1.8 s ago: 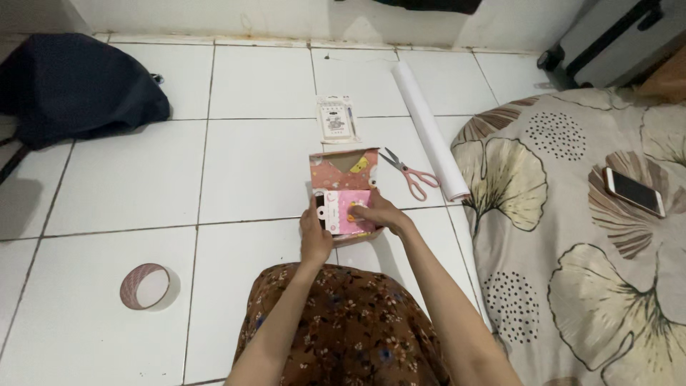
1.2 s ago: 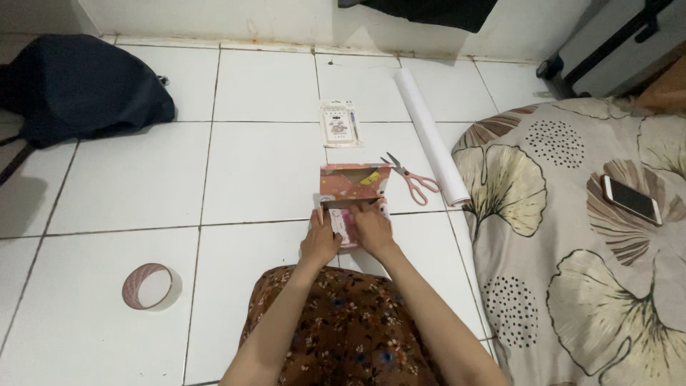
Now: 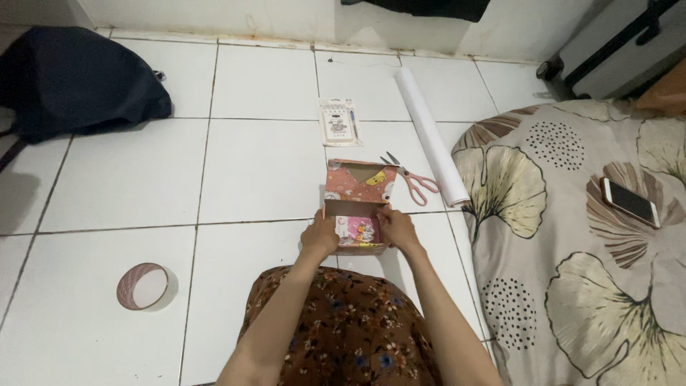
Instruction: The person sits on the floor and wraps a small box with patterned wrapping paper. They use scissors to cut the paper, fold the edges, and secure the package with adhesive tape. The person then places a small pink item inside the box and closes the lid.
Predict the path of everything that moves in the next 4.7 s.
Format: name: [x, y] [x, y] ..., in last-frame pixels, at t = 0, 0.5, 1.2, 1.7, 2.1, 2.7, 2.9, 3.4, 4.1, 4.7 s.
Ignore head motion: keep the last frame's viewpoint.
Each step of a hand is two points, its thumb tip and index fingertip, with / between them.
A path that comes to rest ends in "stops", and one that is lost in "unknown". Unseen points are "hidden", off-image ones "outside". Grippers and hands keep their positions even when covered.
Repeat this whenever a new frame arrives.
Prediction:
small box covered in pink patterned paper: [357, 210] [359, 212] [357, 250] [357, 250] [357, 250] [357, 250] [357, 250] [357, 250] [357, 250] [360, 213]
roll of white tape: [144, 286] [144, 286] [264, 239] [361, 201] [374, 220] [367, 237] [364, 238] [360, 239] [271, 212] [264, 242]
left hand: [333, 236]/[331, 224] [331, 225]/[331, 202] [282, 214]/[260, 180] [360, 189]/[360, 180] [365, 220]/[363, 209] [373, 240]/[364, 222] [375, 240]/[365, 217] [373, 234]/[368, 217] [277, 222]/[284, 208] [332, 223]/[331, 198]
right hand: [381, 217]/[378, 214] [380, 223]/[382, 218] [350, 221]/[351, 209] [366, 217]/[368, 200] [397, 214]/[388, 203] [378, 244]/[387, 238] [377, 248]/[387, 243] [378, 247]/[385, 245] [443, 230]/[440, 219] [363, 233]/[382, 211]

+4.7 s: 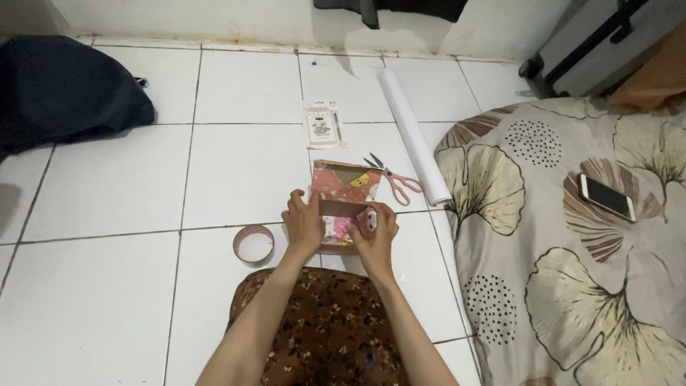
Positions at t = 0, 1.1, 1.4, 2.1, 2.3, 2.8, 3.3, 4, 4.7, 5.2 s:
small box covered in pink patterned paper: [342, 208] [335, 222] [329, 228] [330, 245] [333, 247] [320, 241] [300, 237] [290, 222] [276, 227] [282, 229]
small pink packaged item: [339, 229] [339, 229] [339, 229] [339, 229] [339, 229] [318, 254] [313, 221] [302, 213] [293, 207] [297, 206]
left hand: [318, 220]/[317, 195] [329, 237]/[306, 223] [307, 241]/[299, 238] [315, 245]/[300, 239] [311, 251]/[294, 233] [288, 245]/[284, 242] [277, 254]/[275, 245] [277, 251]/[276, 242] [271, 251]/[255, 241] [271, 252]/[257, 240]
right hand: [349, 229]/[367, 206] [345, 235]/[347, 228] [333, 248]/[339, 220] [340, 307]/[330, 279] [335, 298]/[331, 275] [328, 240]/[326, 236] [295, 235]/[299, 234] [286, 222]/[292, 219] [283, 232]/[288, 218] [279, 239]/[286, 229]

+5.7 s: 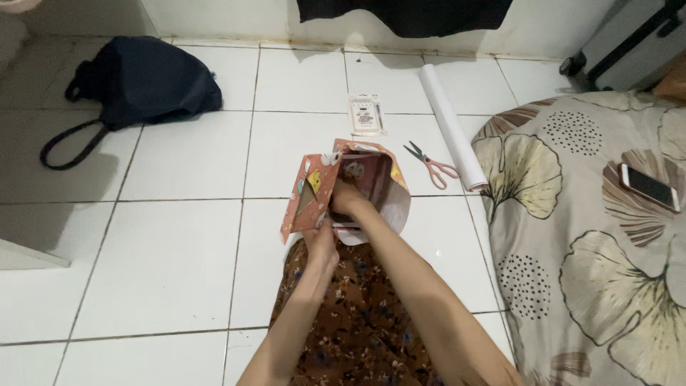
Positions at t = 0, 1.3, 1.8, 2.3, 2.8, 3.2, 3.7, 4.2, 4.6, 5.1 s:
small box covered in pink patterned paper: [347, 188] [339, 180] [357, 171] [365, 180] [382, 185] stops
small pink packaged item: [358, 173] [346, 163] [353, 176] [378, 193] stops
roll of white tape: [304, 211] [304, 211] [304, 211] [304, 211] [325, 195] [343, 177] [337, 178] [343, 177] [349, 196] [351, 205]
left hand: [329, 220]/[318, 209] [323, 207]/[321, 202] [344, 197]/[346, 194] [332, 195]/[332, 199] [317, 200]/[322, 193] [339, 186]/[340, 178] [340, 192]/[349, 180] [347, 186]/[352, 174] [355, 175]/[352, 178] [354, 176]/[353, 188]
right hand: [331, 204]/[332, 196] [325, 197]/[328, 179] [352, 201]/[351, 194] [382, 180]/[382, 190] [368, 187]/[364, 171] [360, 190]/[358, 162] [362, 193]/[360, 168] [362, 183]/[365, 169] [359, 182]/[362, 176] [357, 177]/[364, 177]

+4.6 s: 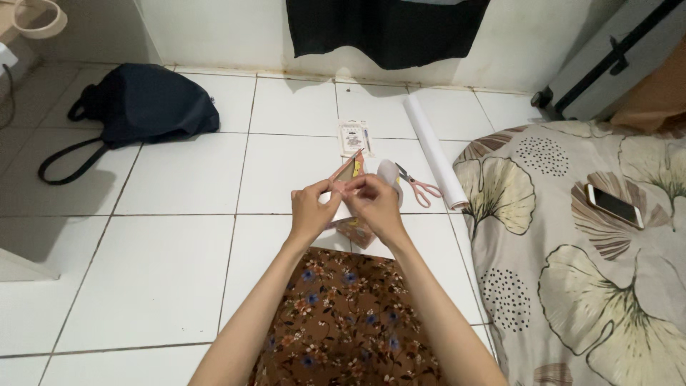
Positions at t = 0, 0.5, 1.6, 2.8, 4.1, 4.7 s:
roll of white tape: [336, 208] [338, 217] [335, 216] [279, 238] stops
small piece of tape: hidden hidden [374, 187] [421, 188] [386, 171] [388, 178]
left hand: [341, 188]/[338, 192] [341, 190]/[339, 201] [338, 207]/[338, 207] [349, 234]/[350, 209] [379, 172]/[384, 174] [382, 176]/[383, 175]
right hand: [344, 194]/[348, 189] [343, 189]/[349, 189] [370, 182]/[373, 183] [417, 192]/[436, 178] [407, 182]/[407, 169] [406, 182]/[403, 169]

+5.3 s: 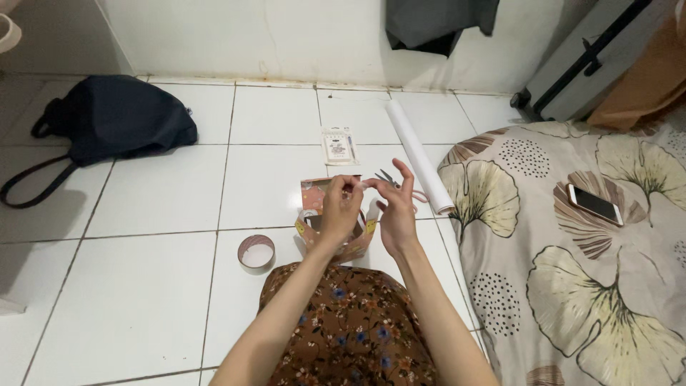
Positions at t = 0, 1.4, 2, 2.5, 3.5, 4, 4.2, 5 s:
small box covered in pink patterned paper: [337, 220] [337, 220] [337, 220] [337, 220] [341, 225] [346, 230] [347, 228] [372, 211]
small piece of tape: [361, 184] [358, 183] [358, 202] [353, 210] hidden hidden hidden hidden
left hand: [360, 185]/[357, 186] [355, 185]/[357, 187] [355, 202]/[355, 206] [350, 212]/[350, 212] [353, 231]/[351, 229] [363, 232]/[359, 229] [364, 234]/[360, 232] [374, 235]/[375, 226]
right hand: [382, 186]/[393, 163] [406, 168]/[398, 156] [382, 176]/[369, 176] [363, 175]/[361, 175] [370, 238]/[376, 239] [373, 243]/[386, 247] [372, 245]/[385, 247] [371, 239]/[385, 227]

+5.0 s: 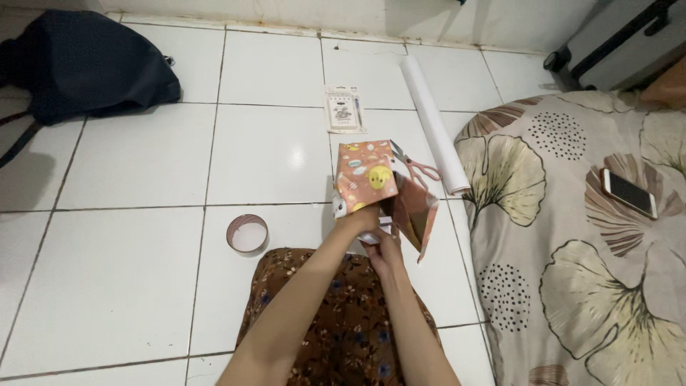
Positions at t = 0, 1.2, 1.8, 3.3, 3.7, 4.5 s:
small box covered in pink patterned paper: [375, 195] [372, 195] [370, 198] [366, 193] [364, 192] [360, 193]
left hand: [375, 221]/[377, 210] [380, 192]/[378, 190] [375, 199]/[378, 200] [368, 201]/[371, 204] [365, 205]/[371, 194] [362, 203]/[365, 203]
right hand: [372, 229]/[389, 214] [362, 231]/[371, 219] stops

